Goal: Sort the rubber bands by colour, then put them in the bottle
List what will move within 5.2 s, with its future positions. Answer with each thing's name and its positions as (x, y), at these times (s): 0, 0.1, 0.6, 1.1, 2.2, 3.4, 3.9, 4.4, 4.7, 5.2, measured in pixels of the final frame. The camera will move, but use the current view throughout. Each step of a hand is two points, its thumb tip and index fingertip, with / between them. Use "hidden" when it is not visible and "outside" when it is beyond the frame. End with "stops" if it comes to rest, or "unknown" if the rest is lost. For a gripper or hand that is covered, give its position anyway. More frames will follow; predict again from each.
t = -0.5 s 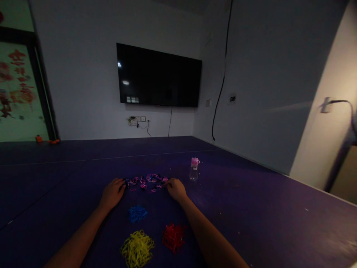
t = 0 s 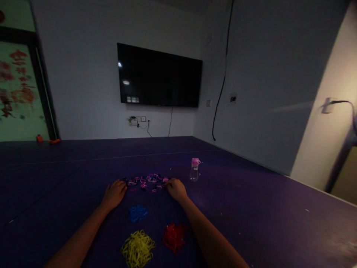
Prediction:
left hand: (126, 187)/(128, 186) (126, 187)/(127, 186) (135, 192)/(142, 187) (130, 184)/(129, 191) (127, 184)/(129, 185) (129, 187)/(134, 184) (137, 193)/(143, 192) (131, 187)/(137, 185) (129, 183)/(132, 181) (122, 183)/(125, 187)

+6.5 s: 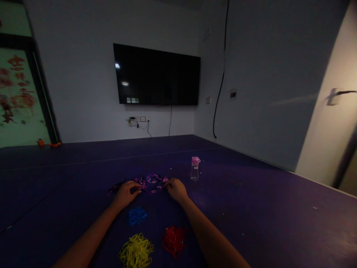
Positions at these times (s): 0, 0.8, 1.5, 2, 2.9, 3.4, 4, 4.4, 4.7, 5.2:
left hand: (141, 190)/(142, 189) (116, 179)/(117, 178) (130, 185)/(132, 184) (128, 183)/(131, 186) (130, 185)/(134, 185) (130, 184)/(133, 187) (129, 185)/(134, 182) (125, 183)/(126, 186) (125, 183)/(126, 186) (131, 185)/(133, 185)

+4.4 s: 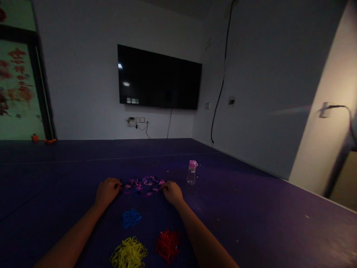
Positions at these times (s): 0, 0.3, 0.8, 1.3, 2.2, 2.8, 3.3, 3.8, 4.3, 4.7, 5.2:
left hand: (120, 184)/(121, 187) (120, 184)/(121, 187) (126, 186)/(128, 187) (126, 185)/(128, 189) (127, 187)/(132, 186) (126, 184)/(131, 182) (125, 184)/(127, 185) (124, 183)/(125, 185) (129, 187)/(132, 186) stops

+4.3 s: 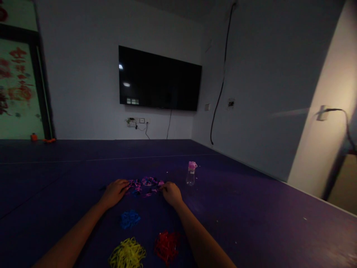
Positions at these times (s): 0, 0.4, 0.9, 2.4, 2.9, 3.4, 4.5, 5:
blue rubber band: (134, 194) (134, 194) (134, 194) (135, 194) (135, 193) (136, 191) (137, 191) (133, 209)
left hand: (128, 187)/(131, 186) (128, 188)/(131, 187) (127, 188)/(131, 187) (136, 194)/(136, 195) (135, 193)/(138, 195) (137, 190)/(138, 194) (134, 192)/(138, 194) (130, 209)/(133, 210)

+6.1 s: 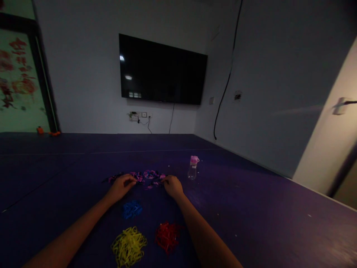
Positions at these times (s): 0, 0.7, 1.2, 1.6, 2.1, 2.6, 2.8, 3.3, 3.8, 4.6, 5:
left hand: (136, 184)/(136, 185) (134, 187)/(141, 187) (134, 185)/(137, 187) (133, 183)/(136, 184) (133, 179)/(133, 183) (135, 183)/(136, 184) (137, 186)/(139, 187) (137, 187)/(136, 192) (136, 182)/(139, 187) (138, 188)/(137, 183) (140, 190)/(140, 179)

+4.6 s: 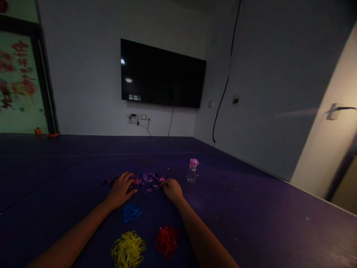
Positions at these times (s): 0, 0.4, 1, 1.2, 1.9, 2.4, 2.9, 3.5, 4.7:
left hand: (136, 191)/(136, 185) (138, 192)/(139, 182) (136, 183)/(137, 182) (135, 182)/(136, 182) (136, 184)/(137, 178) (136, 184)/(137, 181) (136, 185)/(138, 182) stops

